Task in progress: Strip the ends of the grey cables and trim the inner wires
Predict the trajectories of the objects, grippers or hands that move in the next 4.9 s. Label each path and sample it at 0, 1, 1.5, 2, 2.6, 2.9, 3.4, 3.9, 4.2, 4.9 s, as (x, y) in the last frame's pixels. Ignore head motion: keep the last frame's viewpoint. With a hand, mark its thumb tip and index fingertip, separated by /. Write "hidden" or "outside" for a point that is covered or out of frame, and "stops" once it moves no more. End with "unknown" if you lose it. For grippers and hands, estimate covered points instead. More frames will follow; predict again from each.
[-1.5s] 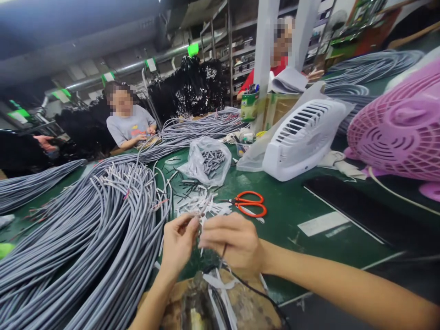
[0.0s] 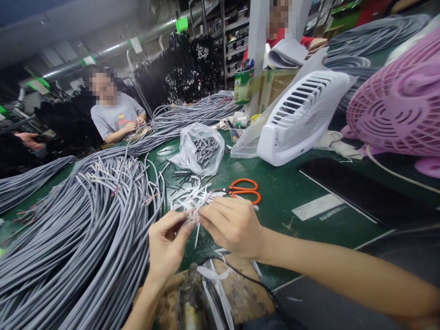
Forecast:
grey cable: (190, 216) (178, 215) (183, 209) (183, 214) (174, 210) (184, 213) (189, 214) (189, 213) (165, 205) (181, 223)
small dark blade: hidden hidden (204, 208) (213, 204) (215, 209) (215, 211) (217, 215) (213, 214) (211, 214) (207, 213)
left hand: (195, 221)/(197, 216) (185, 210)/(187, 209) (184, 205)/(184, 209) (178, 201)/(180, 204) (179, 213)/(181, 202) (186, 218)/(189, 211) (191, 221)/(193, 212) (192, 214)/(194, 211) (170, 201)/(172, 203) (167, 199)/(169, 207)
right hand: (199, 213)/(204, 219) (233, 182)/(237, 196) (185, 214)/(186, 213) (195, 202)/(195, 209) (203, 226)/(202, 219) (200, 207)/(201, 211) (195, 212)/(198, 217) (200, 208)/(207, 222) (209, 217)/(221, 216) (193, 208)/(191, 216)

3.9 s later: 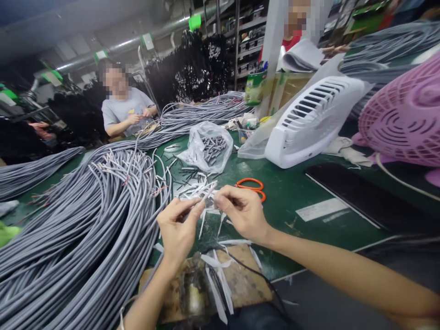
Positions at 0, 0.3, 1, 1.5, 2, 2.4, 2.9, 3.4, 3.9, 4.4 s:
grey cable: (199, 202) (174, 195) (190, 212) (189, 196) (197, 201) (196, 206) (187, 196) (194, 204) (187, 197) (187, 211)
small dark blade: (221, 205) (219, 205) (215, 204) (219, 205) (223, 205) (214, 219) (218, 196) (223, 209) (214, 231) (216, 220)
left hand: (201, 204)/(203, 201) (180, 192)/(181, 194) (178, 189)/(179, 197) (193, 198)/(192, 213) (197, 205)/(193, 224) (201, 206)/(197, 199) (189, 204)/(191, 198) (196, 207)/(193, 196) (188, 203)/(190, 193) (188, 205)/(183, 187)
right hand: (212, 197)/(216, 211) (221, 203)/(231, 204) (202, 199)/(199, 206) (201, 260)/(195, 242) (208, 201)/(198, 197) (207, 217)/(206, 225) (207, 199)/(208, 199) (206, 200)/(208, 213) (202, 214)/(207, 227) (195, 222)/(202, 205)

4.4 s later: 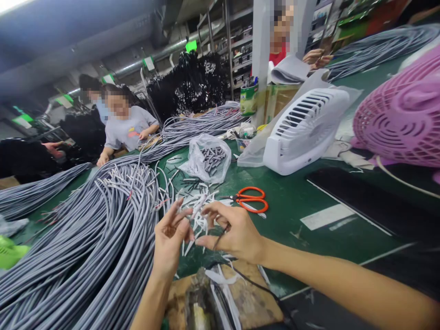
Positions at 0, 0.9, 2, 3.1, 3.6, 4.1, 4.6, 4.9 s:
grey cable: (188, 225) (193, 241) (193, 229) (176, 212) (196, 216) (200, 216) (201, 225) (198, 223)
small dark blade: (216, 234) (221, 229) (221, 225) (216, 217) (233, 202) (233, 218) hidden hidden
left hand: (188, 219)/(183, 201) (179, 215)/(176, 205) (155, 206)/(158, 206) (180, 210)/(182, 212) (195, 218)/(200, 217) (199, 223)/(203, 214) (199, 225)/(205, 224) (196, 224)/(202, 224)
right hand: (195, 237)/(202, 218) (203, 220)/(206, 228) (202, 217)/(205, 225) (198, 221)/(202, 227) (213, 195)/(214, 201) (208, 210)/(206, 215) (223, 212)/(208, 220) (215, 205)/(209, 206)

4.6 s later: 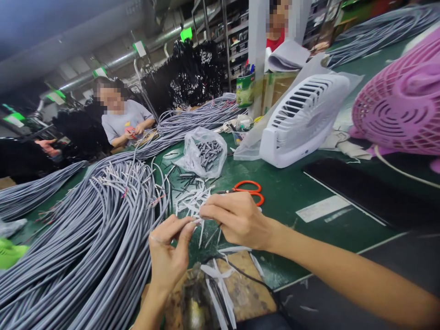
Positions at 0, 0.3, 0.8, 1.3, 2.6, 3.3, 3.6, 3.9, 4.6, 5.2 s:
grey cable: (194, 222) (191, 221) (192, 223) (192, 229) (179, 214) (182, 217) (186, 219) (191, 217) (197, 226) (197, 219)
small dark blade: hidden hidden hidden (214, 214) (225, 223) (215, 221) (217, 224) (216, 222) hidden hidden
left hand: (192, 222)/(199, 221) (188, 221)/(195, 221) (190, 224)/(195, 224) (189, 229)/(195, 228) (179, 217)/(182, 211) (180, 216)/(185, 232) (185, 215)/(190, 232) (191, 218)/(195, 220) (198, 228)/(202, 233) (195, 217)/(205, 229)
right hand: (215, 209)/(201, 217) (207, 202)/(202, 203) (210, 214)/(204, 221) (204, 208)/(200, 214) (198, 215)/(195, 213) (198, 214)/(195, 226) (200, 216)/(197, 227) (201, 214)/(201, 227) (201, 218)/(206, 230) (200, 220)/(199, 227)

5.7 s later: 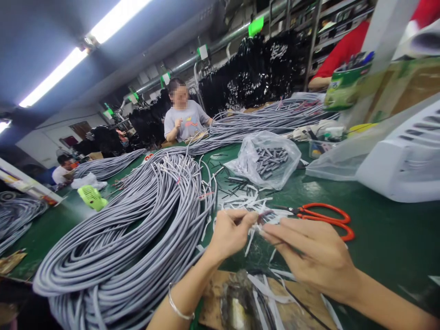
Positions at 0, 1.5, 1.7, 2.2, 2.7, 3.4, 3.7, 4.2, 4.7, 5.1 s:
orange-handled scissors: (318, 217) (318, 217) (318, 217) (318, 217) (318, 217) (318, 217) (320, 214) (294, 234) (275, 233) (272, 214)
grey cable: (259, 218) (251, 216) (254, 219) (267, 238) (261, 224) (250, 215) (246, 212) (226, 222) (235, 230) (238, 219)
left hand: (257, 211)/(261, 233) (250, 217)/(249, 229) (253, 221)/(252, 238) (263, 240)/(270, 245) (252, 222)/(260, 222) (250, 220)/(256, 215) (245, 218)/(251, 209) (230, 217)/(228, 225) (237, 227)/(242, 240) (244, 219)/(242, 226)
right hand: (271, 225)/(260, 231) (266, 207)/(271, 220) (274, 199)/(274, 220) (266, 203)/(281, 221) (286, 211)/(288, 227) (303, 217)/(300, 221) (348, 222)/(333, 220) (271, 235)/(288, 228) (249, 231)/(287, 236) (240, 216)/(254, 209)

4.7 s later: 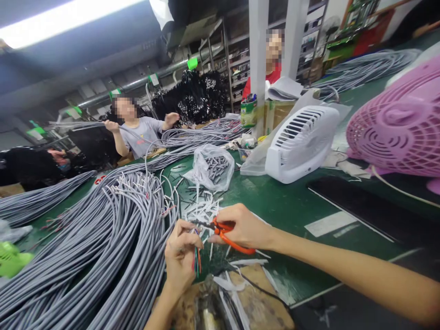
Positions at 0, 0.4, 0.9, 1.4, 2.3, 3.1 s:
orange-handled scissors: (223, 232) hidden (222, 212) (235, 200) (216, 219) (225, 211)
grey cable: (195, 240) (195, 229) (185, 218) (199, 225) (184, 229) (186, 225)
left hand: (196, 237)/(202, 249) (201, 227)/(201, 235) (190, 220)/(189, 217) (197, 232)/(195, 228) (183, 235)/(187, 247) (189, 228)/(176, 233)
right hand: (206, 237)/(233, 232) (195, 226)/(206, 216) (193, 222)/(206, 212) (200, 221)/(207, 209) (206, 230)/(213, 228) (211, 219)/(226, 230)

